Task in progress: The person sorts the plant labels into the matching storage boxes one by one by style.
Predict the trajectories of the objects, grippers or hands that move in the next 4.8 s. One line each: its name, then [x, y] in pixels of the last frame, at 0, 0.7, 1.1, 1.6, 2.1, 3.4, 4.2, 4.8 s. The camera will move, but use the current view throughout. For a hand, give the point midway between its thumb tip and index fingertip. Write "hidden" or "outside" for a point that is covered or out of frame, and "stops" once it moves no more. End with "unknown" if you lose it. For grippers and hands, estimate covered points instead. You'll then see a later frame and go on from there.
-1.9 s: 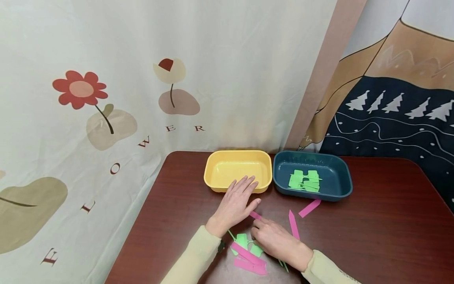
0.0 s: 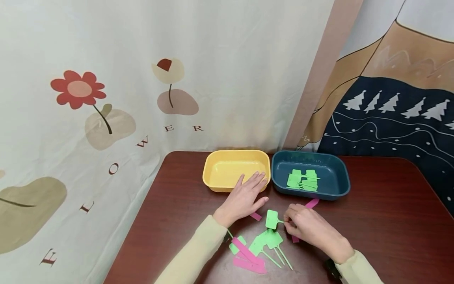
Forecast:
green T-shaped plant label: [272, 219] [286, 202] [292, 193] [295, 179] [295, 173] stops
right hand: [281, 225] [295, 211] [301, 203] [303, 187] [303, 180] [300, 181] [297, 175] [291, 199]

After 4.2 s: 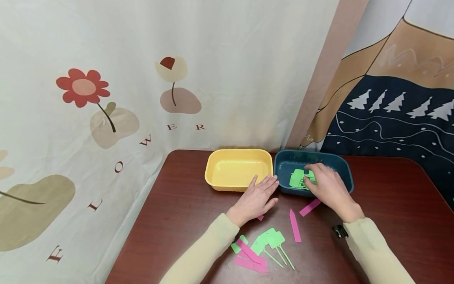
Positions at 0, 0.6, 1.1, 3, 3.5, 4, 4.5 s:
right hand: [300, 174] [293, 198] [289, 216] [280, 254] [282, 252] [282, 251] [284, 246]

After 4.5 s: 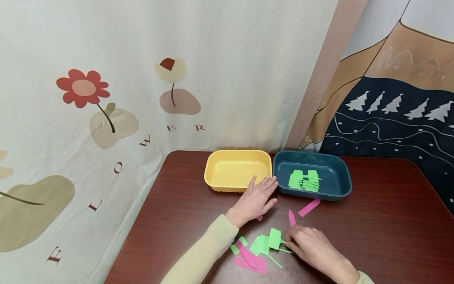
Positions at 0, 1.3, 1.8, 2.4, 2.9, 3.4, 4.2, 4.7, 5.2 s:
green T-shaped plant label: [275, 239] [286, 210] [296, 192] [304, 173] [304, 170] [300, 171] [298, 174] stops
right hand: [283, 246] [292, 219] [300, 199] [308, 181] [309, 176] [306, 176] [303, 179] [302, 175] [298, 177]

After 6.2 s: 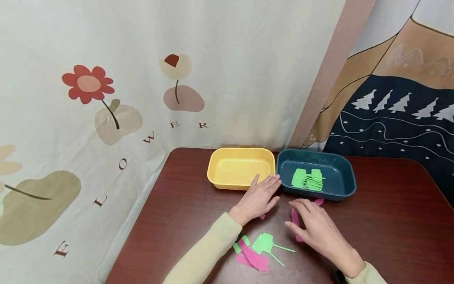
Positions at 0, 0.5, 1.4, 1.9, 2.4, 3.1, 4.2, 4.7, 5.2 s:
right hand: [282, 215] [274, 236] [273, 248] [276, 249] [278, 248] [283, 246] [286, 248] [287, 246] [290, 245]

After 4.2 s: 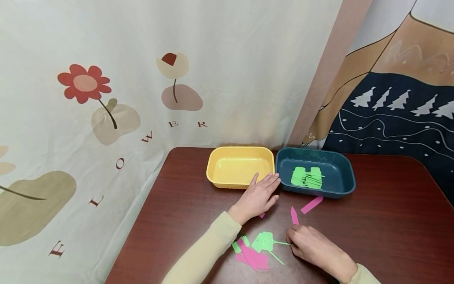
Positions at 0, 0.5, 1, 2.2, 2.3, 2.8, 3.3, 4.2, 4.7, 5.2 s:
green T-shaped plant label: [267, 241] [269, 236] [270, 235] [291, 199] [293, 196] [300, 173] [300, 169] [300, 173] stops
right hand: [286, 246] [286, 245] [289, 243] [309, 211] [311, 207] [316, 186] [314, 179] [311, 175] [305, 175] [300, 189]

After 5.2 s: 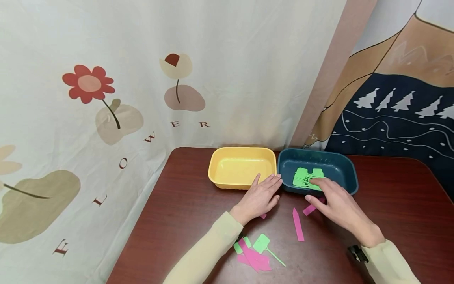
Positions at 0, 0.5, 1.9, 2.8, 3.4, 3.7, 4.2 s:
green T-shaped plant label: [261, 243] [261, 243] [261, 243] [260, 242] [261, 242] [263, 243] [270, 236]
right hand: [303, 190] [293, 209] [267, 252] [274, 254] [278, 250] [282, 246] [277, 238]

